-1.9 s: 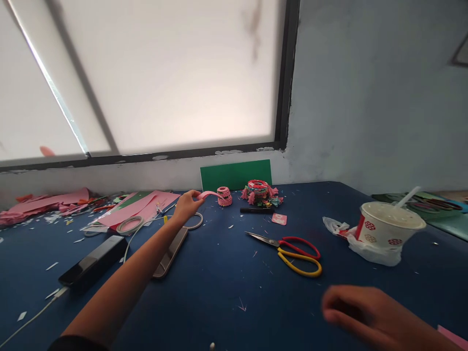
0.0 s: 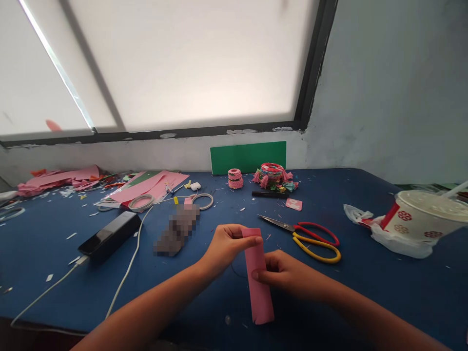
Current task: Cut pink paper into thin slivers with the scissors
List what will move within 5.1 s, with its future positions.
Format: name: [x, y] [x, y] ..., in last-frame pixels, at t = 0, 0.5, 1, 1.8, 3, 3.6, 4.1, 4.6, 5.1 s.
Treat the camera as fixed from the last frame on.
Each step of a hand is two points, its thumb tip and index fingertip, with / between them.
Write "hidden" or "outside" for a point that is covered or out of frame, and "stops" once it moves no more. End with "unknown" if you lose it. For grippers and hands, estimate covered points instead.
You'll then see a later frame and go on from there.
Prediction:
pink paper strip: [257, 276] [258, 275] [251, 225] [258, 215] [229, 177] [239, 182] [238, 179] [239, 179] [242, 188]
scissors with red and yellow handles: [300, 234] [300, 234] [300, 234] [300, 234] [280, 238] [265, 257] [265, 257] [265, 255] [280, 240]
left hand: [262, 240]/[258, 242] [263, 240]/[258, 242] [234, 208]/[231, 211] [237, 212]/[228, 215] [208, 195]/[211, 195] [215, 200]/[219, 200] [214, 199]/[219, 199] [216, 198]/[218, 199] [219, 198]/[217, 202]
right hand: [251, 275]/[260, 289] [250, 275]/[263, 289] [267, 233]/[267, 239] [290, 207]/[289, 216] [283, 251]/[269, 243] [283, 275]/[264, 270] [283, 277]/[265, 272] [283, 275]/[264, 271] [319, 247]/[272, 261]

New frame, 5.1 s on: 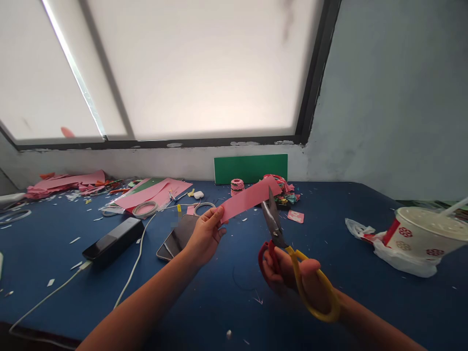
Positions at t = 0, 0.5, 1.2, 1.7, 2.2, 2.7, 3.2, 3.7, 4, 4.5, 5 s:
pink paper strip: [247, 199] [241, 198] [239, 196] [240, 199] [240, 199] [222, 185] [234, 192] [238, 196] [239, 197] stops
scissors with red and yellow handles: [284, 251] [291, 242] [288, 246] [290, 245] [289, 245] [361, 219] [281, 248] [283, 243] [287, 241] [289, 240] [289, 236]
left hand: [224, 207]/[222, 211] [218, 202]/[215, 207] [215, 199]/[212, 204] [216, 202]/[211, 208] [214, 200]/[210, 205] [204, 194]/[199, 198] [211, 199]/[208, 204] [214, 200]/[209, 205] [214, 202]/[210, 205] stops
right hand: [322, 260]/[276, 273] [338, 257]/[283, 268] [313, 256]/[282, 272] [331, 257]/[283, 272] [317, 253]/[279, 262] [407, 231]/[335, 240] [276, 241]/[274, 255] [280, 252]/[274, 253] [282, 248]/[277, 250] [286, 245]/[280, 249] [285, 240]/[285, 252]

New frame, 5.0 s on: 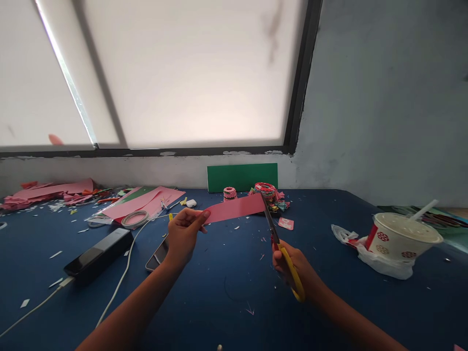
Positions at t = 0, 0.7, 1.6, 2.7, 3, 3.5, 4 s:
right hand: [274, 249]/[275, 261] [275, 257]/[266, 259] [274, 251]/[270, 258] [269, 253]/[266, 257] [271, 252]/[267, 256] [271, 246]/[271, 260] [272, 253]/[267, 257]

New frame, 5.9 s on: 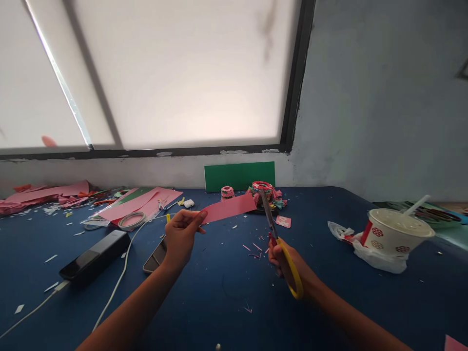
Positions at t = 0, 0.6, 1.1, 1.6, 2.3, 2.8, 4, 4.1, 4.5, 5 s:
scissors with red and yellow handles: [277, 241] [271, 248] [272, 247] [273, 247] [273, 242] [270, 250] [274, 242] [275, 242] [271, 249] [272, 249]
right hand: [272, 244]/[268, 256] [267, 255]/[264, 258] [267, 254]/[263, 257] [265, 249]/[265, 257] [267, 247]/[264, 255] [262, 253]/[261, 257] [268, 244]/[267, 257] [268, 247]/[266, 255] [263, 254]/[262, 258] [264, 254]/[263, 257]

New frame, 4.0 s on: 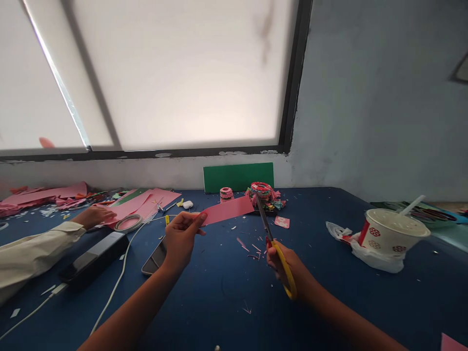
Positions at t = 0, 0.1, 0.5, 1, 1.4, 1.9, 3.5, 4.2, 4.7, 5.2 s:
scissors with red and yellow handles: [273, 243] [274, 243] [270, 250] [270, 250] [270, 249] [273, 244] [268, 252] [269, 251] [269, 247] [267, 251]
right hand: [266, 245]/[266, 258] [267, 247]/[265, 255] [262, 255]/[261, 259] [263, 254]/[261, 258] [262, 251]/[261, 259] [264, 249]/[262, 255] [258, 257]/[260, 262] [261, 253]/[259, 258] [260, 250]/[262, 261] [258, 256]/[260, 261]

